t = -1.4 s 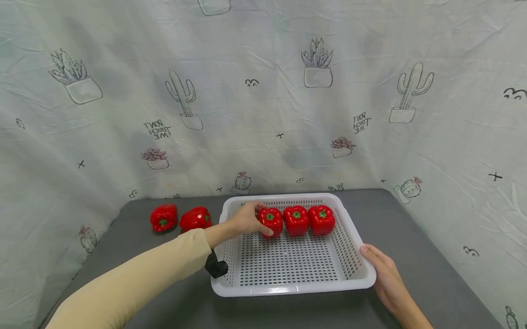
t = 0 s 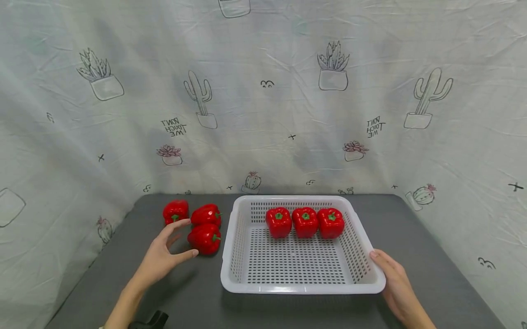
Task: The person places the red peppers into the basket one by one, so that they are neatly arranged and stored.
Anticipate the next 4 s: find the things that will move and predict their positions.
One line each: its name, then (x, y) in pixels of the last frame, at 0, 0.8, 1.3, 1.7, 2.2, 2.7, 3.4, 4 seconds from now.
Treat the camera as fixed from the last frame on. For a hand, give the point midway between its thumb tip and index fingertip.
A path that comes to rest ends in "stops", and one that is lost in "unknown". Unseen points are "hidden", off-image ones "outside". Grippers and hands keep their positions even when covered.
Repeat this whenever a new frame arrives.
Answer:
red bell pepper: (204, 239) (204, 239) (204, 239) (205, 238) (205, 239) (205, 239) (201, 227) (194, 218)
left hand: (190, 237) (189, 229) (197, 231) (202, 233) (205, 237) (206, 238) (198, 225) (188, 214)

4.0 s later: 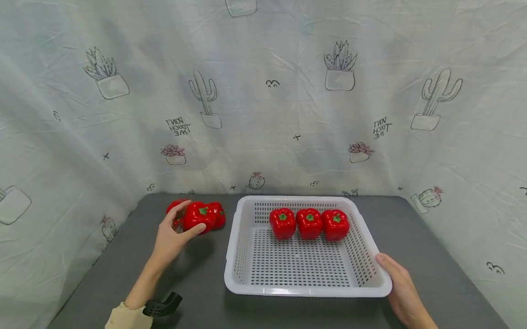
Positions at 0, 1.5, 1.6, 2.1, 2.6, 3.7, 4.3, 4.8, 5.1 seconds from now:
red bell pepper: (198, 218) (199, 214) (203, 215) (238, 222) (290, 220) (327, 237) (337, 246) (341, 251) (343, 252)
left hand: (191, 214) (192, 211) (195, 211) (231, 220) (288, 217) (324, 233) (333, 243) (338, 248) (339, 249)

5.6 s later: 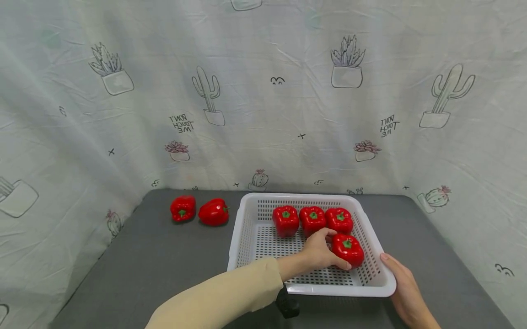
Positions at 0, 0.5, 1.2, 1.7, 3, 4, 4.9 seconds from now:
left hand: (342, 250) (334, 252) (310, 236) (297, 233) (216, 201) (210, 203) (212, 207)

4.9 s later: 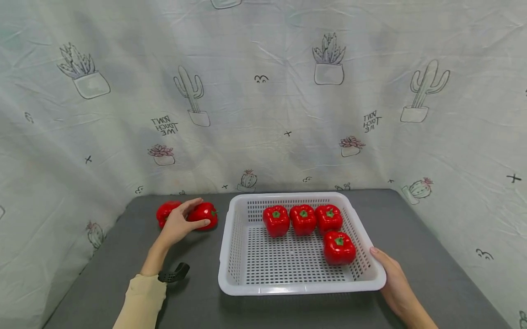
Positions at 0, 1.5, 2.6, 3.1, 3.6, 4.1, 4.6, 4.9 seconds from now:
red bell pepper: (203, 217) (203, 211) (208, 192) (225, 197) (248, 210) (258, 218) (278, 235) (293, 239)
left hand: (200, 211) (200, 208) (201, 188) (218, 194) (243, 207) (255, 216) (274, 231) (290, 237)

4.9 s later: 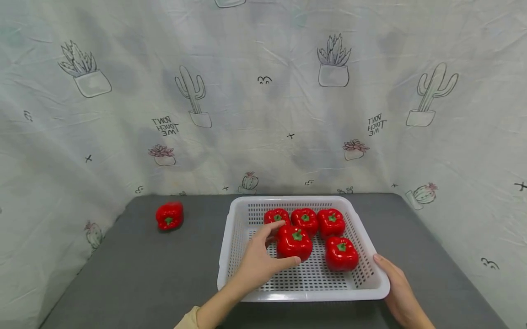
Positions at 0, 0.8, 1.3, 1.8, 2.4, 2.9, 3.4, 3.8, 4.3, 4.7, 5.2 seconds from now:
red bell pepper: (294, 244) (305, 247) (309, 251) stops
red bell pepper: (170, 217) (170, 217) (170, 217) (170, 217) (170, 217) (170, 217) (170, 217) (168, 214) (167, 213) (172, 217) (171, 234)
left hand: (290, 242) (303, 246) (305, 251) (304, 253) (249, 203) (182, 201) (164, 211) (165, 213) (160, 213) (166, 213) (168, 228)

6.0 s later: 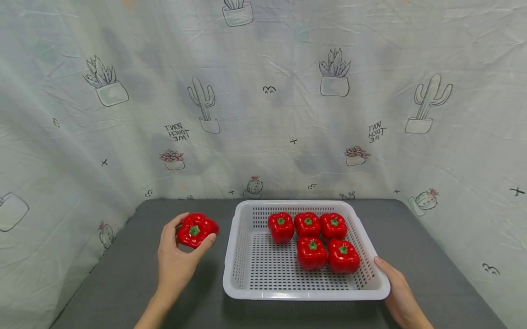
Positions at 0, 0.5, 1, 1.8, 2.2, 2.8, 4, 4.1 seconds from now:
red bell pepper: (197, 230) (223, 234) (256, 242) (274, 240) (273, 240) (275, 242) (281, 247) (281, 247)
left hand: (195, 227) (222, 230) (253, 239) (274, 238) (273, 238) (273, 241) (278, 245) (278, 245)

